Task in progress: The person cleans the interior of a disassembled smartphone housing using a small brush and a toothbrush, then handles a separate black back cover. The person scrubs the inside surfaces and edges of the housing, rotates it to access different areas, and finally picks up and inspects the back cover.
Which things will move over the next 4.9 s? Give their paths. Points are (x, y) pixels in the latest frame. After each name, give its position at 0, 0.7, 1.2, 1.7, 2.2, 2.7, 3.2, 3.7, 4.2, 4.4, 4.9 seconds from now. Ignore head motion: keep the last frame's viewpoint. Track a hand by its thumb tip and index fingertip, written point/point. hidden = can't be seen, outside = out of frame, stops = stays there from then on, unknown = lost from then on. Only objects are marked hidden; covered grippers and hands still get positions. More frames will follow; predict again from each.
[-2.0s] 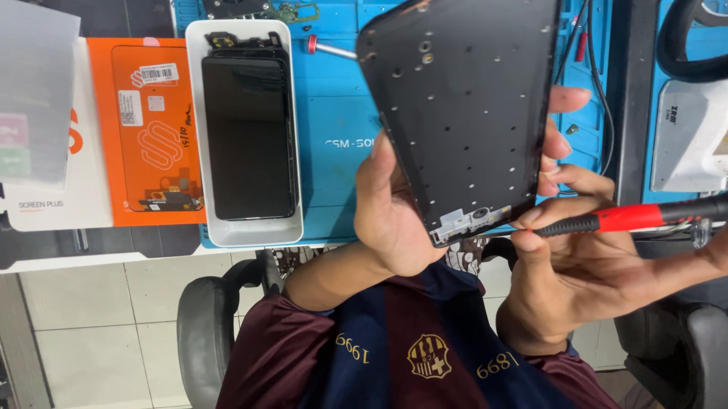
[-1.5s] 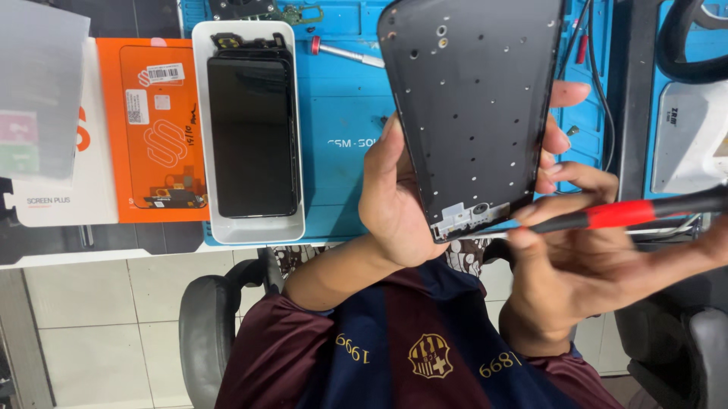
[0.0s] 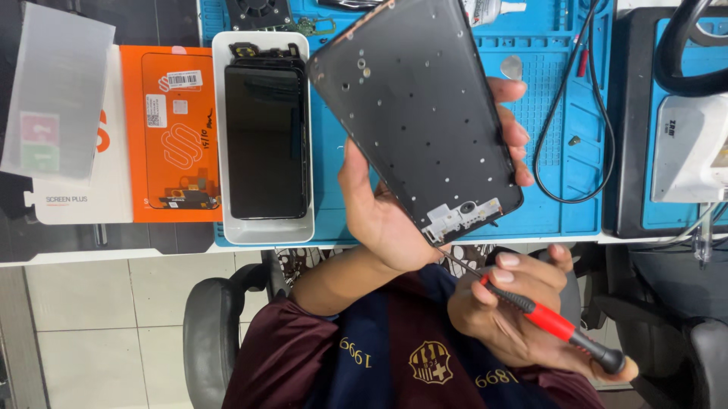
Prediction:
black phone housing frame: (419, 123) (305, 99) (319, 102) (316, 102) (296, 105) (333, 105) (347, 102) (369, 98) (370, 118) (366, 125) (369, 127)
red and black pry tool: (540, 315) (596, 173) (520, 109) stops
small black brush with red-striped handle: hidden (462, 190) (449, 175) (423, 222) (462, 190) (487, 194) (499, 189) (514, 192) (562, 210) (519, 217) (529, 210)
left hand: (347, 136)/(480, 116) (236, 125)/(354, 66) (255, 127)/(372, 75) (251, 128)/(359, 57) (239, 144)/(342, 77) (274, 146)/(364, 86) (287, 145)/(395, 89) (306, 137)/(404, 87) (297, 161)/(412, 99) (297, 164)/(415, 105) (302, 168)/(407, 105)
right hand: (491, 274)/(628, 357) (529, 172)/(621, 121) (434, 180)/(451, 158) (436, 228)/(402, 205) (462, 204)/(433, 188) (463, 217)/(448, 203) (473, 217)/(462, 203) (478, 209)/(474, 197) (533, 202)/(542, 190) (498, 223)/(502, 210) (496, 226)/(496, 207)

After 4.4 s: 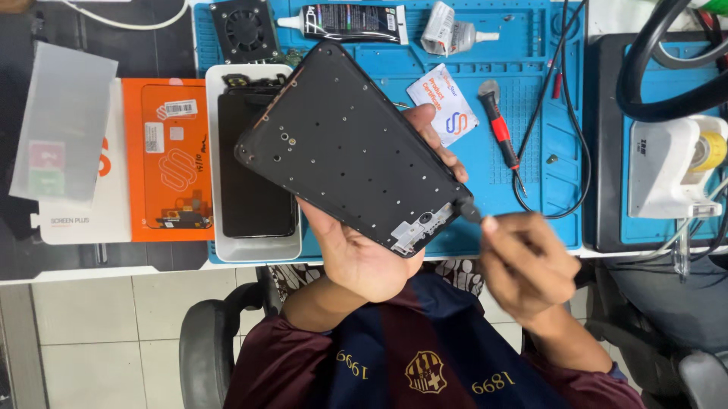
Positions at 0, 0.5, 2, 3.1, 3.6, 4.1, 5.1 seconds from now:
black phone housing frame: (355, 151) (358, 153) (459, 187) (432, 157) (429, 148) (482, 205) (474, 208)
small black brush with red-striped handle: (505, 235) (514, 228) (603, 131) (461, 238) (539, 251) (514, 213) (513, 202)
left hand: (290, 188)/(401, 132) (296, 190)/(393, 133) (390, 163)/(491, 172) (371, 150)/(461, 141) (373, 129)/(465, 138) (416, 188)/(490, 196) (416, 197)/(473, 178)
right hand: (489, 240)/(490, 228) (486, 243)/(485, 226) (595, 145)/(566, 132) (474, 251)/(432, 215) (538, 280)/(515, 240) (537, 239)/(496, 214) (535, 215)/(495, 204)

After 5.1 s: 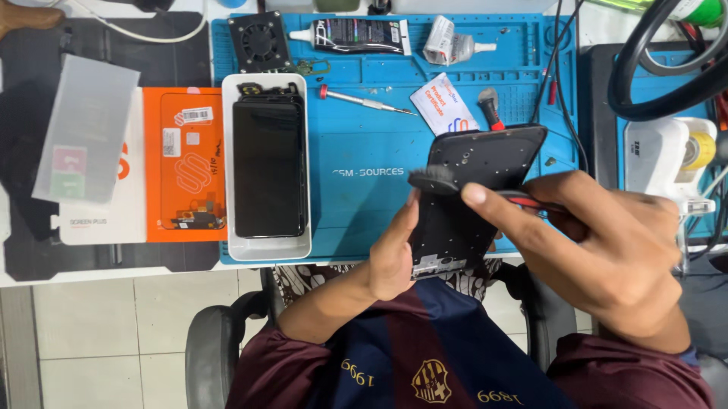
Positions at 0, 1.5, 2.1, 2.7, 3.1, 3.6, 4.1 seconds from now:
black phone housing frame: (469, 202) (395, 187) (406, 201) (400, 197) (403, 191) (415, 199) (384, 223)
small black brush with red-striped handle: (506, 197) (497, 167) (510, 167) stops
black screen panel with orange flex cable: (270, 168) (270, 168) (270, 168) (270, 168) (260, 150) (232, 157) (571, 203)
left hand: (412, 193)/(467, 175) (415, 213)/(403, 153) (304, 228)/(248, 128) (238, 232)/(264, 89) (255, 224)/(265, 77) (251, 115)/(242, 81) (486, 280)/(512, 273)
right hand: (525, 204)/(484, 192) (481, 195)/(487, 153) (441, 234)/(453, 137) (446, 229)/(446, 141) (448, 232)/(445, 149) (451, 236)/(451, 159) (609, 196)/(531, 175)

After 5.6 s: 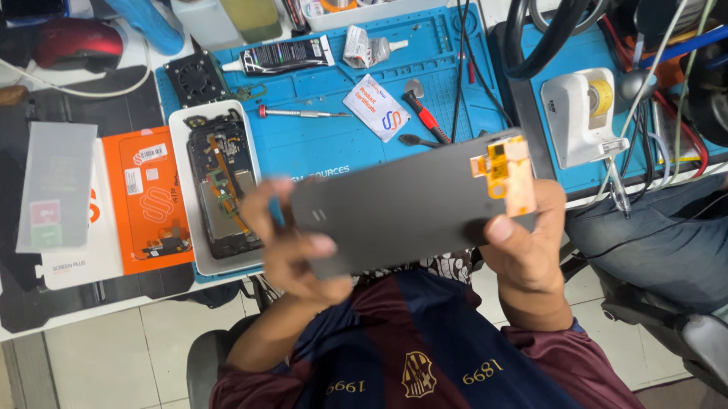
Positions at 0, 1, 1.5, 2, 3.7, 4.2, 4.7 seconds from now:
black screen panel with orange flex cable: (412, 204) (387, 140) (412, 154) (418, 163) (350, 210) (341, 205) (337, 209)
left hand: (329, 253)/(327, 232) (315, 138)/(408, 96) (335, 149)/(410, 173) (344, 169)/(404, 160) (322, 194)/(345, 173) (315, 191)/(339, 175) (311, 203)/(339, 186)
right hand: (494, 220)/(466, 194) (399, 251)/(392, 219) (393, 257)/(385, 240) (389, 253)/(383, 240) (234, 6)/outside unknown

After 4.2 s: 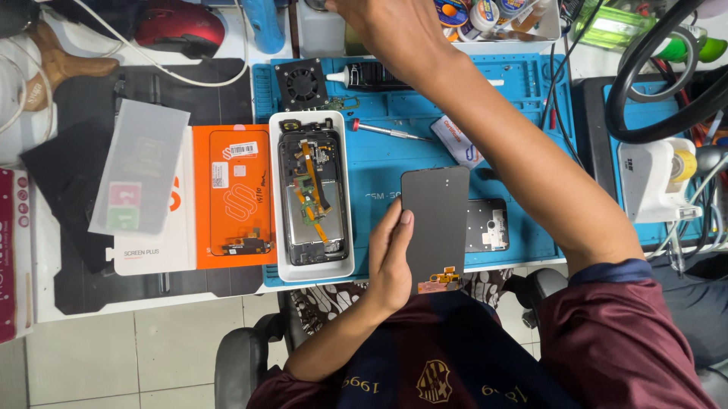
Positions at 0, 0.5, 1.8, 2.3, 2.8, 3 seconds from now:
black screen panel with orange flex cable: (433, 229) (444, 238) (497, 260) stops
left hand: (410, 212)/(432, 199) (419, 227)/(443, 214) (470, 258)/(478, 222) stops

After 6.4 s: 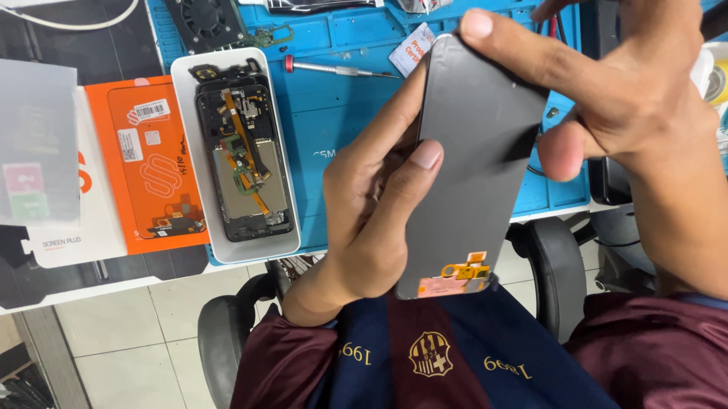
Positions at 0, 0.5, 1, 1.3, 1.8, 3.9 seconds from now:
black screen panel with orange flex cable: (469, 170) (464, 205) (466, 194) (475, 182) (495, 214) (362, 176)
left hand: (423, 154)/(419, 65) (421, 205)/(447, 134) (420, 194)/(438, 119) (431, 184)/(447, 126) (461, 262)/(476, 228) (272, 162)/(336, 76)
right hand: (561, 199)/(486, 39) (558, 288)/(533, 152) (556, 280)/(534, 123) (569, 222)/(544, 119) (527, 237)/(539, 223) outside

